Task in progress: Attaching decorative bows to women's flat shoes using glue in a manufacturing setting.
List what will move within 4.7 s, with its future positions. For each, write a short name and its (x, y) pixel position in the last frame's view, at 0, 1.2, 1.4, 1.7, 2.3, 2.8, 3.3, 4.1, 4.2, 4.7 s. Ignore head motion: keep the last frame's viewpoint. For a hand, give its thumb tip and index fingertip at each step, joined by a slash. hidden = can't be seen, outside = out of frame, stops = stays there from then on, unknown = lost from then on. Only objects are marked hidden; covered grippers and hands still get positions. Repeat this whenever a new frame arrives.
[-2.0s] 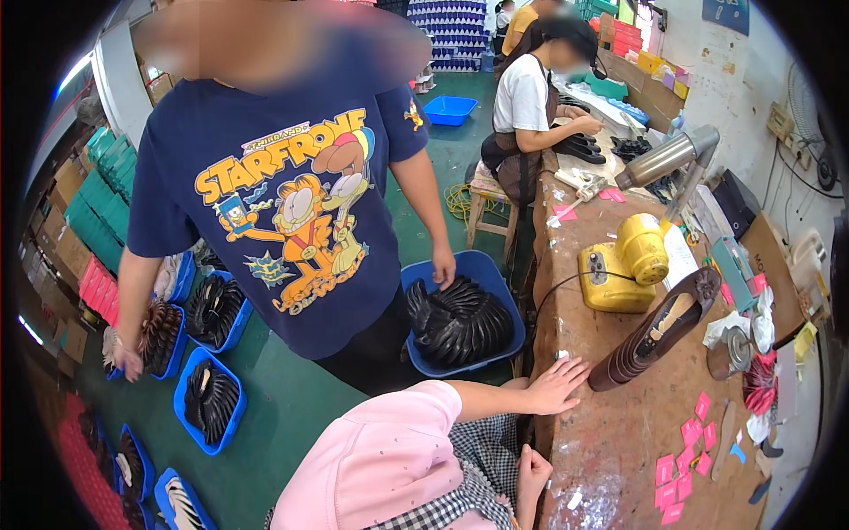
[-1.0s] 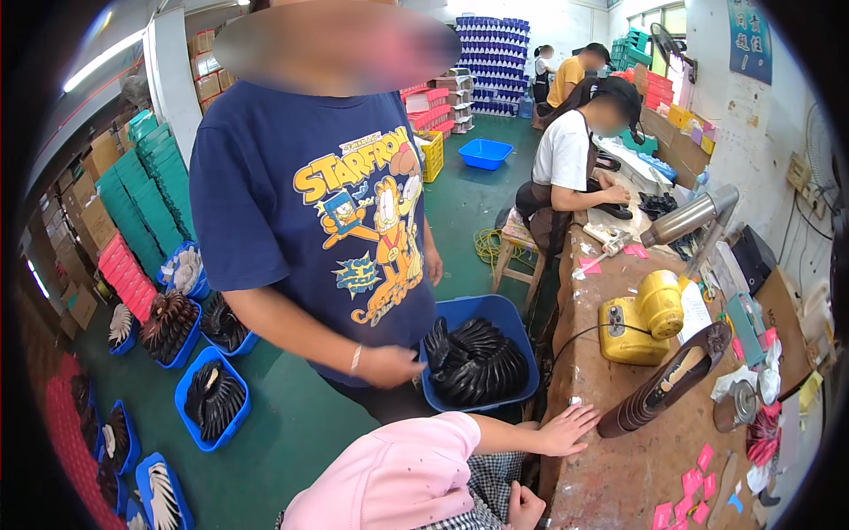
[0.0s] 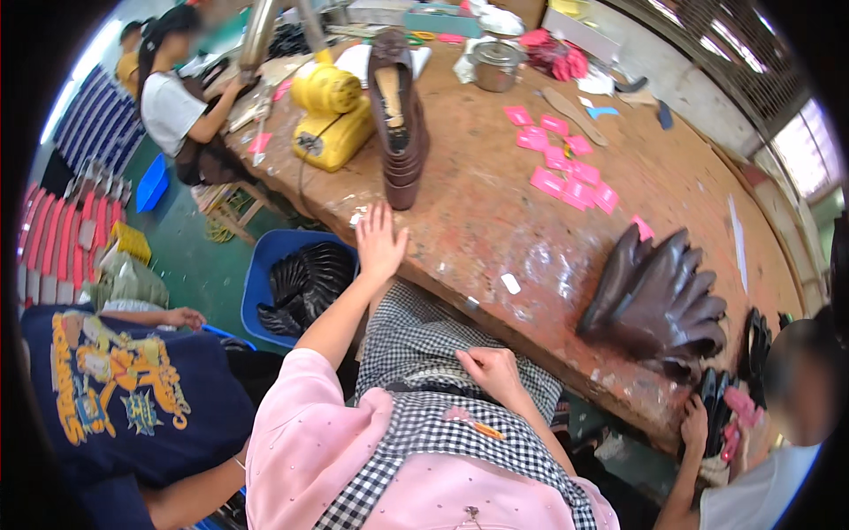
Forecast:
stack of nested brown shoes: (398, 119) (398, 119) (398, 119) (398, 119) (398, 119) (398, 119) (398, 119) (428, 119) (443, 119) (720, 274)
left hand: (405, 231)/(385, 204) (352, 372)/(375, 377) (367, 366)/(381, 372) (386, 392)/(385, 396) (371, 375)/(369, 375) (360, 331)/(363, 329) (336, 176)/(339, 171) (379, 138)/(388, 148) (389, 145)/(403, 156) (660, 265)/(668, 209)
right hand: (459, 353)/(473, 364) (370, 319)/(364, 334) (393, 333)/(391, 338) (452, 302)/(448, 304) (434, 323)/(428, 322) (483, 343)/(476, 333) (544, 365)/(540, 350) (406, 156)/(427, 150) (416, 155)/(436, 160) (706, 312)/(705, 298)

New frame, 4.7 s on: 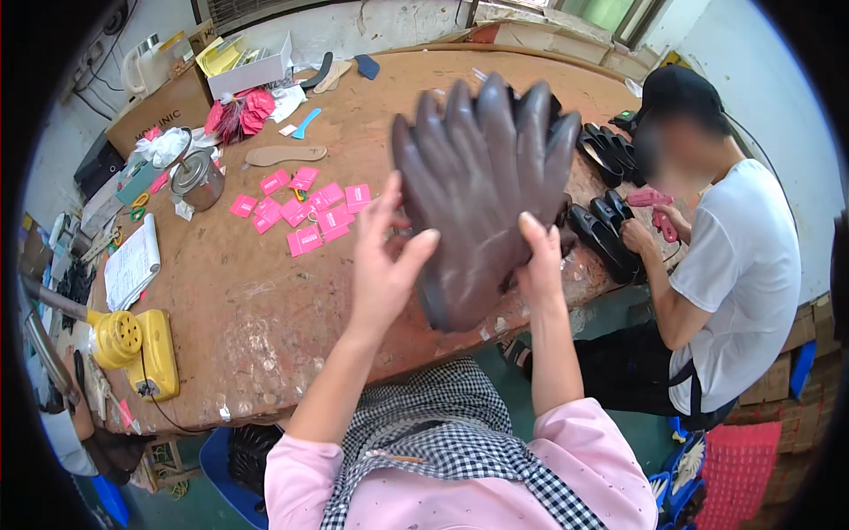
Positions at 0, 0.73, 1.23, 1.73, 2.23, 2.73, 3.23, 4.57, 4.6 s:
stack of nested brown shoes: (480, 196) (476, 226) (454, 151) (377, 62) (404, 66) stops
stack of nested brown shoes: (457, 243) (457, 243) (447, 177) (400, 111) (418, 100) stops
left hand: (425, 236)/(389, 179) (404, 285)/(377, 258) (414, 196)/(384, 171) (331, 95)/(355, 86) (369, 205)/(345, 184) (283, 393)/(243, 386) (290, 426)/(253, 417) (293, 435)/(259, 434) (294, 437)/(260, 436)
right hand: (513, 215)/(502, 201) (534, 262)/(530, 251) (487, 175)/(469, 177) (415, 73)/(403, 74) (446, 210)/(448, 196) (364, 309)/(348, 284) (366, 314)/(348, 287) (494, 240)/(504, 212) (491, 245)/(502, 214)

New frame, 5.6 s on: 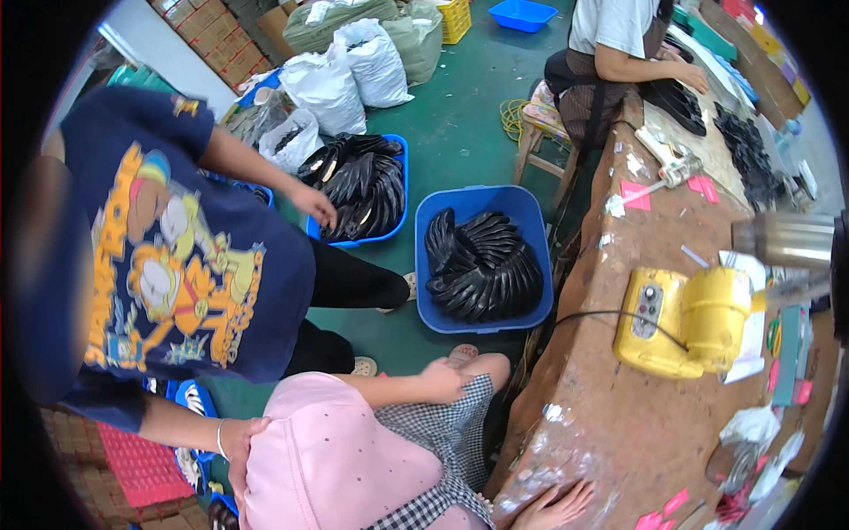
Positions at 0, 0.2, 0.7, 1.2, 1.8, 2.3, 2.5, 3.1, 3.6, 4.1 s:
clear plastic bag of black bows: hidden hidden (545, 95) (545, 95) (545, 95) (545, 95) (545, 95) (545, 95) (548, 90) (553, 79)
left hand: (450, 394)/(454, 381) (449, 395)/(450, 382) (388, 415)/(382, 411) (363, 358)/(358, 357) (316, 240)/(316, 244) (345, 146)/(342, 153) (371, 95)/(365, 103) (531, 37)/(534, 40) (543, 78)/(536, 77) (547, 56)/(539, 55)
right hand: (562, 482)/(588, 478) (559, 478)/(588, 474) (571, 423)/(586, 412) (572, 420)/(575, 417) (502, 304)/(497, 310) (468, 195)/(470, 202) (459, 166)/(460, 172) (430, 156)/(430, 166) (358, 98)/(358, 101) (354, 26)/(353, 31)

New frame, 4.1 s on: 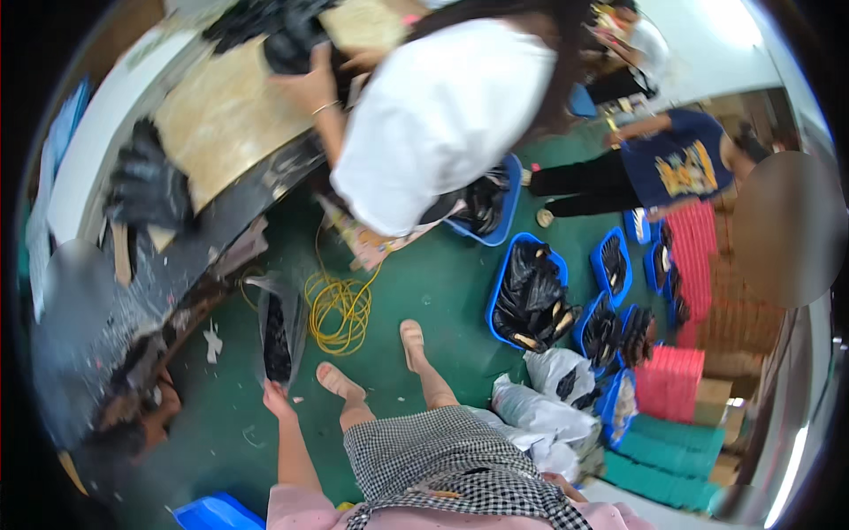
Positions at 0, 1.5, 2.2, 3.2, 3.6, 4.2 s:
clear plastic bag of black bows: (277, 334) (662, 272) (654, 201) (647, 138) (646, 108) (657, 94)
bunch of black flower bows: hidden hidden hidden hidden (641, 130) (627, 106)
left hand: (265, 377)/(277, 383) (699, 221)/(679, 235) (746, 197)/(721, 207) (728, 137)/(704, 137) (717, 105)/(689, 102) (690, 86)/(663, 84)
right hand: (539, 475)/(534, 473) (690, 341)/(687, 339) (616, 186)/(609, 165) (636, 160)/(633, 145) (639, 132)/(639, 116) (627, 110)/(622, 98)

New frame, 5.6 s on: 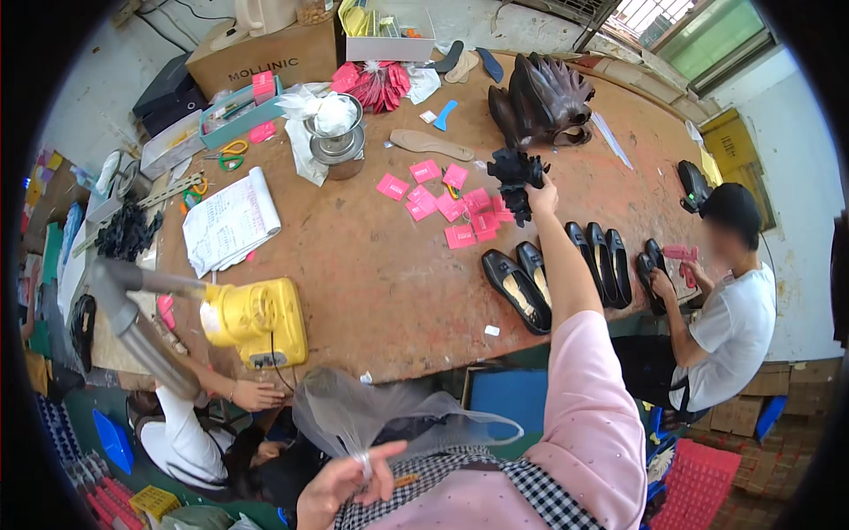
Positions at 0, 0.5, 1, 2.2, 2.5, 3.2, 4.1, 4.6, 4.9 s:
clear plastic bag of black bows: (378, 417) (378, 405) (394, 454) (358, 479) (366, 475) (372, 448) (392, 424) (486, 449) (488, 451)
black flower bow: hidden (524, 228) (524, 228) (524, 228) (524, 228) (524, 228) (515, 213) (546, 248) (544, 282)
left hand: (325, 505)/(395, 442) (326, 482)/(394, 427) (431, 517)/(415, 483) (363, 475)/(369, 472) (363, 472)/(371, 472) (341, 463)/(344, 463) (368, 471)/(371, 466) (395, 500)/(401, 497) outside
right hand: (521, 183)/(540, 174) (496, 305)/(493, 291) (479, 428)/(474, 431) (477, 395)/(470, 386) (524, 392)/(520, 382) (540, 392)/(537, 382) (517, 218)/(522, 207) (552, 255)/(549, 249) (555, 288)/(553, 283)

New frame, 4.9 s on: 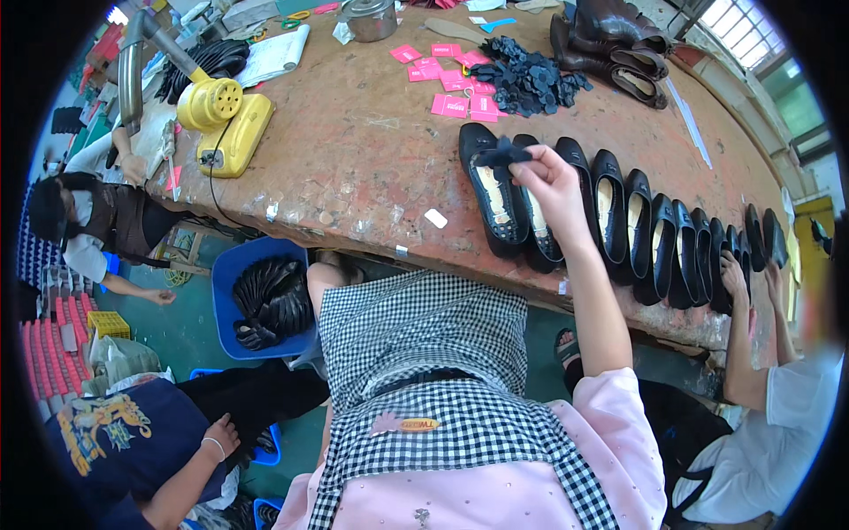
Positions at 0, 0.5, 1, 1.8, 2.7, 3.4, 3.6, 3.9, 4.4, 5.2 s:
black flower bow: (501, 155) (464, 238) (462, 217) (469, 225) (459, 203) (396, 202) (396, 201) (394, 199) (369, 173) (336, 149)
black flat shoe: (492, 189) (492, 189) (402, 252) (397, 236) (398, 232) (404, 240) (402, 241) (398, 238) (371, 215) (334, 193)
black flat shoe: (536, 212) (536, 212) (536, 212) (536, 212) (536, 212) (536, 212) (536, 212) (536, 212) (536, 199) (422, 246)
left hand: (231, 443)/(231, 439) (439, 211)/(427, 195) (374, 266)/(376, 237) (378, 234)/(404, 228) (372, 211)/(401, 200) (372, 217)/(412, 208) (373, 216)/(413, 210) (369, 214)/(409, 206) (349, 234)/(343, 205) (398, 253)/(398, 222)
right hand: (516, 169)/(515, 163) (479, 240)/(482, 231) (485, 225)/(480, 217) (468, 235)/(480, 230) (462, 208)/(464, 199) (409, 204)/(407, 195) (410, 206)/(405, 196) (423, 196)/(418, 181) (514, 243)/(519, 224) (506, 162)/(512, 156)

